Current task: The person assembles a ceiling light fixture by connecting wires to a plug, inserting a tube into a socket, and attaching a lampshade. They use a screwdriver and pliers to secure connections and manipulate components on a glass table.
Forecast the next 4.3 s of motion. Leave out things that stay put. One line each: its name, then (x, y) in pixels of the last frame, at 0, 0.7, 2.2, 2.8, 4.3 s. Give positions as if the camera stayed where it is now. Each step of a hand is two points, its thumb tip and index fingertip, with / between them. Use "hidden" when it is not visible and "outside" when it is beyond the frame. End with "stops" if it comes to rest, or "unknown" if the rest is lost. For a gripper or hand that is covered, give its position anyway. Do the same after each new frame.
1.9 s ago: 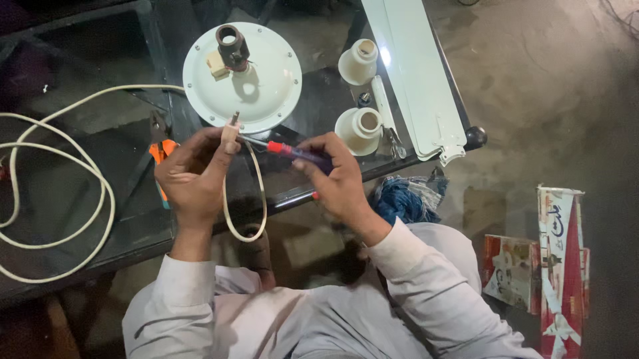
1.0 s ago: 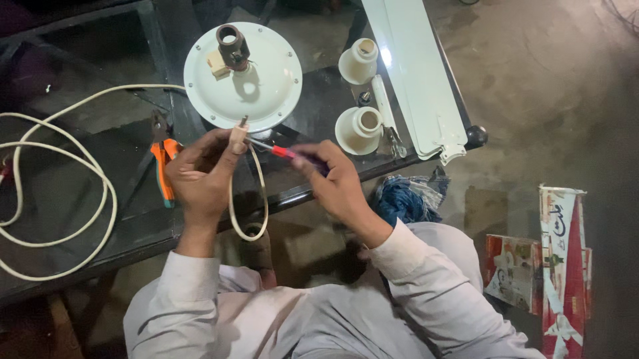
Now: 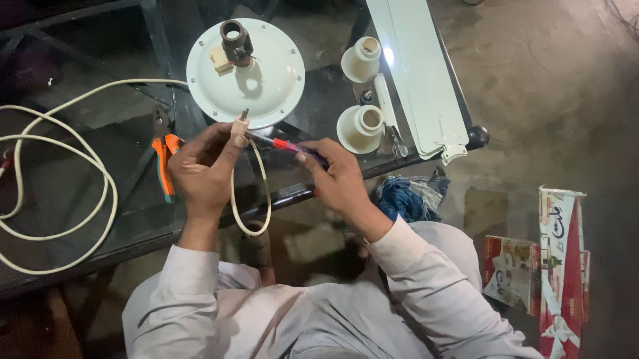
white power cord with plug: (239, 133) (243, 136) (243, 135) (238, 131) (264, 142)
left hand: (242, 135)/(237, 120) (243, 139)/(240, 125) (246, 139)/(241, 126) (238, 133)/(234, 119) (258, 146)/(264, 138)
right hand: (298, 158)/(301, 148) (301, 157)/(305, 153) (300, 166)/(304, 152) (300, 158)/(297, 159) (320, 173)/(302, 152)

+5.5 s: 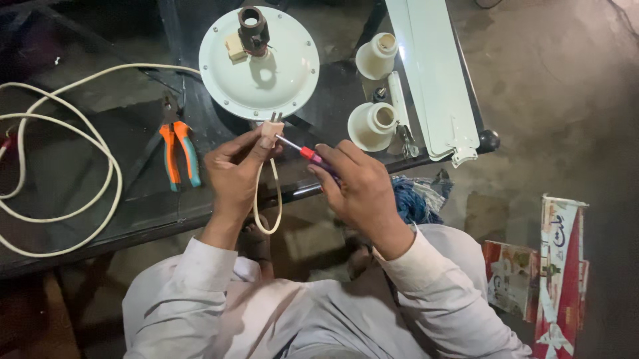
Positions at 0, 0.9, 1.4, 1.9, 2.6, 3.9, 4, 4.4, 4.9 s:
purple and red screwdriver: (312, 156) (316, 161) (316, 159) (301, 145) (304, 138) stops
white power cord with plug: (271, 134) (278, 135) (276, 133) (239, 131) (232, 126) outside outside (94, 153) (53, 154)
left hand: (270, 136)/(270, 123) (278, 143)/(275, 126) (278, 139)/(275, 121) (244, 134)/(239, 107) (243, 127)/(230, 102) outside outside (84, 251)/(74, 241) (180, 194)/(173, 171)
right hand: (313, 170)/(319, 149) (313, 174)/(315, 152) (314, 170)/(315, 156) (305, 157)/(306, 142) (250, 190)/(246, 188) (81, 138)/(48, 123) (71, 121)/(47, 110) (162, 100)/(143, 97) (196, 121)/(194, 90)

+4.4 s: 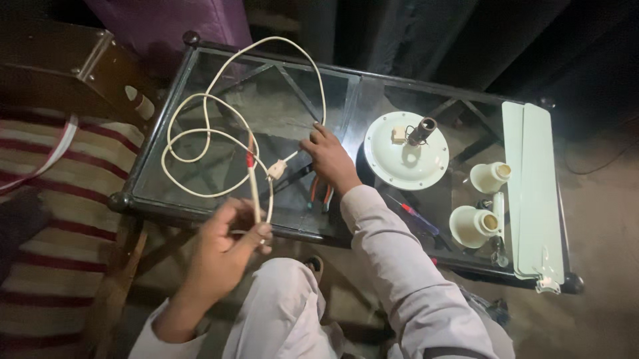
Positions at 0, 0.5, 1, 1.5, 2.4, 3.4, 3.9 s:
white power cord with plug: (277, 170) (274, 163) (296, 170) (314, 172) (302, 164) (308, 159) (307, 154)
white metal tube (downrod): (499, 221) (499, 221) (499, 221) (499, 221) (478, 222) (542, 211) (500, 208)
left hand: (268, 226)/(263, 217) (339, 216)/(340, 200) (367, 216)/(385, 203) (421, 223)/(415, 216) (400, 225)/(411, 212) (419, 217)/(432, 202) (423, 225)/(438, 211)
right hand: (314, 153)/(304, 146) (346, 175)/(356, 156) (408, 221)/(410, 205) (418, 221)/(420, 206) (477, 237)/(494, 231) (528, 213)/(535, 195) (493, 210)/(492, 199)

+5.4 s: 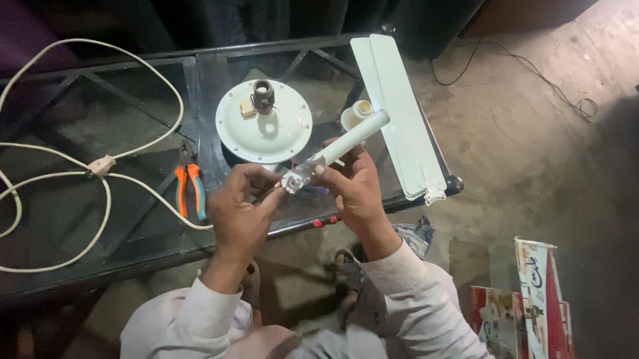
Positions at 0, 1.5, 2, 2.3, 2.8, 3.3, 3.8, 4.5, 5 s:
white metal tube (downrod): (337, 149) (342, 167) (337, 195) (342, 195) (333, 187) (335, 179) (335, 174) (339, 168) (366, 143)
left hand: (285, 187)/(277, 176) (297, 197)/(293, 178) (299, 222)/(301, 205) (299, 217)/(302, 198) (295, 203)/(297, 193) (288, 192)/(288, 182) (288, 186)/(287, 177) (291, 188)/(292, 179) (293, 186)/(292, 182)
right hand: (321, 169)/(328, 143) (309, 179)/(306, 170) (312, 198)/(305, 193) (312, 200)/(307, 193) (302, 203)/(300, 184) (302, 185)/(302, 167) (303, 181)/(306, 161) (305, 184)/(306, 163) (378, 136)/(359, 126)

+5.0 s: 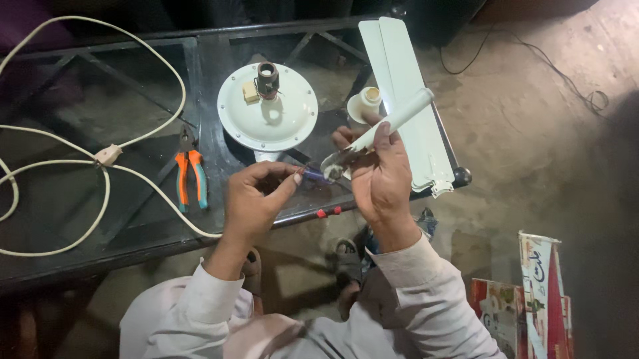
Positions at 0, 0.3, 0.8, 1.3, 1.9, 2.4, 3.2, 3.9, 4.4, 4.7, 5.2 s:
white metal tube (downrod): (377, 134) (385, 129) (379, 129) (377, 130) (366, 139) (336, 165) (331, 168) (324, 172) (326, 173) (325, 173) (319, 174)
left hand: (298, 177)/(298, 172) (298, 177)/(299, 171) (303, 180)/(300, 154) (309, 183)/(306, 150) (305, 183)/(303, 152) (306, 190)/(300, 150) (296, 187)/(297, 181) (296, 191)/(294, 189) (290, 192)/(291, 188) (289, 189)/(290, 188) (291, 194)/(290, 185)
right hand: (388, 127)/(368, 116) (394, 122)/(379, 112) (386, 124)/(376, 102) (383, 127)/(372, 104) (363, 142)/(349, 115) (314, 179)/(311, 168) (307, 182)/(304, 174) (300, 188)/(296, 180) (302, 185)/(298, 179) (303, 183)/(298, 179) (295, 191)/(290, 183)

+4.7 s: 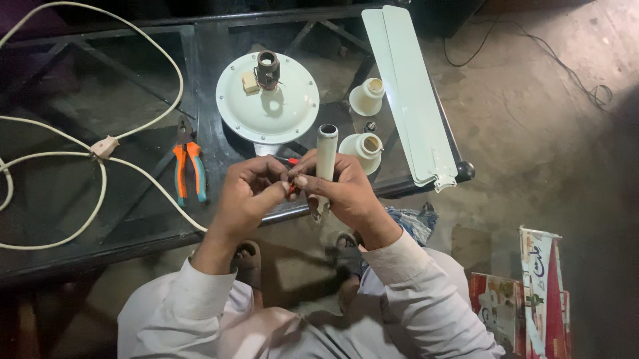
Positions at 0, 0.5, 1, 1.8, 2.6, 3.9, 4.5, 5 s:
white metal tube (downrod): (324, 169) (319, 170) (321, 170) (327, 167) (350, 139) (356, 138) (346, 148) (330, 150)
left hand: (287, 185)/(289, 184) (290, 191)/(288, 181) (291, 187)/(286, 173) (291, 180)/(291, 174) (295, 173)/(296, 166) (297, 185)/(298, 178) (302, 200)/(281, 150) (308, 201)/(262, 149)
right hand: (302, 179)/(296, 175) (293, 188)/(288, 179) (295, 183)/(289, 175) (302, 172)/(295, 166) (345, 140)/(336, 115) (366, 144)/(353, 112) (350, 159)/(341, 129) (328, 159)/(329, 124)

